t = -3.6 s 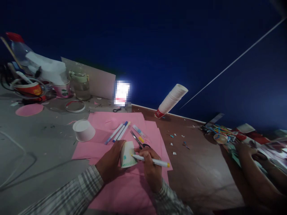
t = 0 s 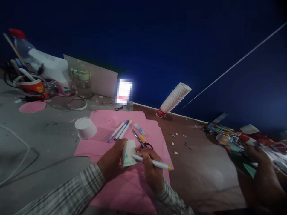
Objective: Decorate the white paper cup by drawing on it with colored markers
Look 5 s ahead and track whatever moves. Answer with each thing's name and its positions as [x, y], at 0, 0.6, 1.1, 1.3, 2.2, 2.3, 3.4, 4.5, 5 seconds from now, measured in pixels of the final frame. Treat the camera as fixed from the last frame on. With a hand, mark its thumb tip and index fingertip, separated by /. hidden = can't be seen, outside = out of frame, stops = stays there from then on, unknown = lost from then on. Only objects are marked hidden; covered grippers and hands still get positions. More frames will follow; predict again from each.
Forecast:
white marker with yellow end: [151, 162] [150, 161] [151, 161] [152, 160] [153, 160] [153, 160] [153, 160] [145, 157] [145, 158]
left hand: [132, 159]/[131, 143] [132, 160]/[131, 143] [133, 159]/[131, 143] [133, 160]/[132, 143] [133, 160]/[131, 143] [133, 160]/[131, 143] [133, 159]/[132, 144] [132, 165]/[125, 136] [131, 165]/[123, 133]
right hand: [144, 151]/[138, 159] [140, 150]/[138, 160] [141, 149]/[139, 159] [143, 149]/[140, 159] [146, 149]/[139, 157] [147, 149]/[139, 158] [147, 149]/[140, 157] [137, 155]/[138, 147] [140, 154]/[138, 147]

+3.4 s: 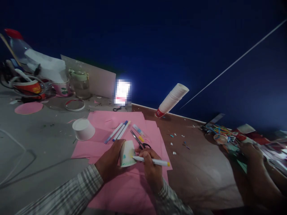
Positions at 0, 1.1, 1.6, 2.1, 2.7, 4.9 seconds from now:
white marker with yellow end: [152, 161] [144, 158] [144, 158] [138, 162] [150, 156] hidden
left hand: [132, 160]/[130, 145] [130, 166]/[123, 137] [130, 166]/[122, 134] [131, 161]/[124, 135] [128, 161]/[124, 135] [130, 166]/[123, 134]
right hand: [145, 150]/[138, 158] [136, 156]/[136, 148] [138, 155]/[136, 148] [136, 157]/[130, 149] [154, 154]/[136, 147] [230, 127]/[198, 122]

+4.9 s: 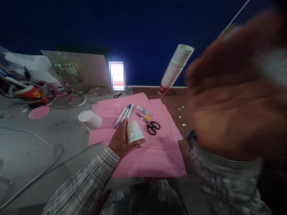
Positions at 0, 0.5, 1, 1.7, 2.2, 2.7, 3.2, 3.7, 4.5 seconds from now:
left hand: [141, 144]/[128, 118] [139, 145]/[129, 119] [141, 145]/[131, 119] [138, 147]/[129, 119] [141, 147]/[129, 120] [143, 150]/[132, 122] [143, 156]/[133, 123] stops
right hand: [250, 71]/[203, 75] [170, 119]/[146, 126] [151, 127]/[146, 123] [149, 127]/[142, 128] [145, 128]/[142, 129] stops

